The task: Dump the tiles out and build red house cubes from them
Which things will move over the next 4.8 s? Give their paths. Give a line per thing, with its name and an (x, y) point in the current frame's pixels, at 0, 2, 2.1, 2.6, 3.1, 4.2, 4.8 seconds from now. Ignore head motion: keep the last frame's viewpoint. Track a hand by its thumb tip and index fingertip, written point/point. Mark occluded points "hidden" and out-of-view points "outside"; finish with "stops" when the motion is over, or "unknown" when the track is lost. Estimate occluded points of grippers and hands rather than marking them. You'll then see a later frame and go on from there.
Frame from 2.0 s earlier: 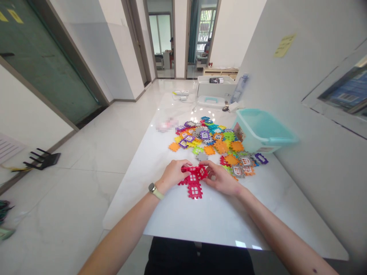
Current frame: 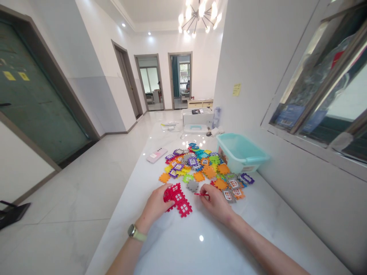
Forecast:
red tile house assembly: (177, 199) (182, 202) (181, 201) (189, 203) stops
red window tile: (202, 194) (202, 200) (198, 205) (193, 228) (204, 229) (198, 210) (196, 210)
left hand: (172, 202)/(173, 186) (181, 218)/(181, 187) (181, 216)/(180, 187) (184, 224)/(178, 182) (187, 223)/(185, 182) (185, 225)/(184, 183) (185, 227)/(184, 184)
right hand: (204, 197)/(202, 197) (199, 194)/(196, 197) (199, 196)/(196, 198) (200, 239)/(198, 223) (206, 241)/(199, 227) (200, 218)/(193, 214) (199, 216)/(195, 217)

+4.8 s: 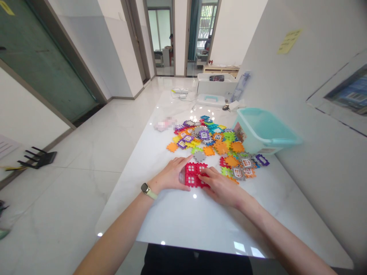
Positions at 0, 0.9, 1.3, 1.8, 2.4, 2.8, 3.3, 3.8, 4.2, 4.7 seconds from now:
red tile house assembly: (195, 175) (196, 176) (197, 176) (197, 177) (196, 177) (188, 179) (187, 180) (187, 180) (187, 187) (192, 191)
left hand: (190, 192)/(193, 156) (189, 194)/(192, 158) (188, 195)/(192, 160) (188, 195)/(192, 160) (187, 194)/(190, 156) (184, 171)/(187, 155) (184, 169)/(188, 159) (184, 170)/(189, 162) (187, 174)/(191, 170) (192, 178)/(190, 179)
right hand: (205, 186)/(201, 186) (205, 193)/(199, 171) (203, 193)/(198, 168) (203, 194)/(200, 173) (201, 194)/(200, 175) (198, 203)/(192, 181) (197, 192)/(192, 184) (196, 195)/(192, 184) (203, 177)/(201, 169) (202, 179)/(200, 183)

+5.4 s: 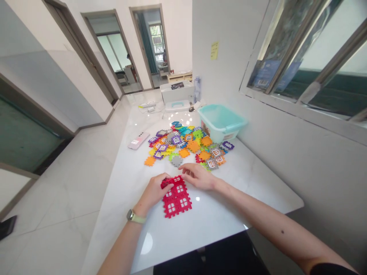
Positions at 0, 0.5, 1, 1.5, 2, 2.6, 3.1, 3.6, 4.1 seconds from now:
red tile house assembly: (175, 196) (170, 191) (164, 185) (164, 183) (173, 188) (178, 191) stops
red window tile: (199, 159) (201, 158) (197, 166) (197, 159) (188, 169) (185, 173) (182, 175) (177, 177) (177, 176)
left hand: (171, 184)/(172, 183) (163, 182)/(164, 172) (157, 177)/(159, 171) (157, 177)/(158, 170) (166, 183)/(167, 171) (170, 183)/(174, 173) (171, 182)/(174, 175) stops
right hand: (185, 175)/(180, 171) (201, 163)/(199, 162) (196, 170)/(194, 165) (198, 160)/(196, 161) (186, 167)/(183, 164) (184, 173)/(179, 168) (182, 175)/(176, 171) (181, 177)/(175, 164) (183, 179)/(174, 163)

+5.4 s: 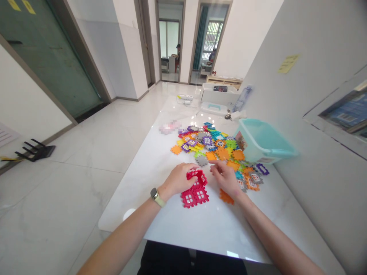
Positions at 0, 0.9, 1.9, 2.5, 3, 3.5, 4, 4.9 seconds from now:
red tile house assembly: (195, 189) (190, 197) (197, 185) (197, 185) (190, 182) (192, 185) (194, 178) (189, 180)
red window tile: hidden (185, 139) (209, 159) (210, 173) (206, 176) (205, 177) stops
left hand: (195, 177)/(202, 170) (200, 187)/(204, 175) (191, 177)/(199, 172) (193, 188)/(202, 168) (184, 175)/(193, 164) (187, 183)/(192, 166) (197, 193)/(199, 179) (200, 200)/(198, 183)
right hand: (212, 166)/(208, 163) (185, 143)/(189, 141) (215, 165)/(204, 155) (212, 176)/(203, 166) (206, 178)/(202, 171) (203, 176)/(198, 171) (205, 175)/(202, 174) (204, 177)/(201, 177)

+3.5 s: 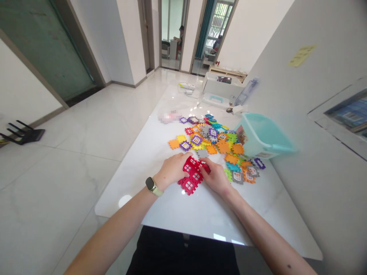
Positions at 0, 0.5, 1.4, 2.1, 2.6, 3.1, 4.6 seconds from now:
left hand: (186, 173)/(192, 157) (197, 183)/(199, 170) (199, 189)/(197, 174) (199, 189)/(197, 173) (199, 189)/(197, 173) (199, 189)/(197, 172) (181, 179)/(186, 169)
right hand: (202, 167)/(198, 162) (204, 166)/(201, 165) (203, 168)/(200, 168) (202, 169)/(200, 170) (195, 166)/(201, 174) (196, 166)/(199, 172) (207, 170)/(202, 166)

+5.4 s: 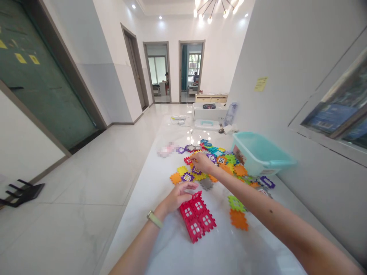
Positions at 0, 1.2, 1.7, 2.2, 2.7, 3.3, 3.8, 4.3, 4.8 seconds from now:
red tile house assembly: (196, 215) (197, 218) (195, 220) (196, 221) (197, 221) (198, 225) stops
red window tile: (189, 160) (207, 193) (204, 195) (204, 198) (203, 199) (203, 201) (202, 202) stops
left hand: (192, 198)/(197, 188) (192, 203)/(196, 188) (190, 203)/(197, 194) (191, 204)/(199, 200) (191, 204)/(198, 202) (191, 206)/(199, 203) (191, 208)/(202, 208) (192, 209)/(202, 208) (192, 209)/(201, 196)
right hand: (194, 163)/(192, 164) (206, 195)/(207, 197) (203, 195)/(208, 202) (201, 199)/(206, 208) (202, 200)/(208, 210) (203, 204)/(207, 213) (201, 205)/(205, 212) (201, 204)/(203, 210) (201, 204)/(203, 209)

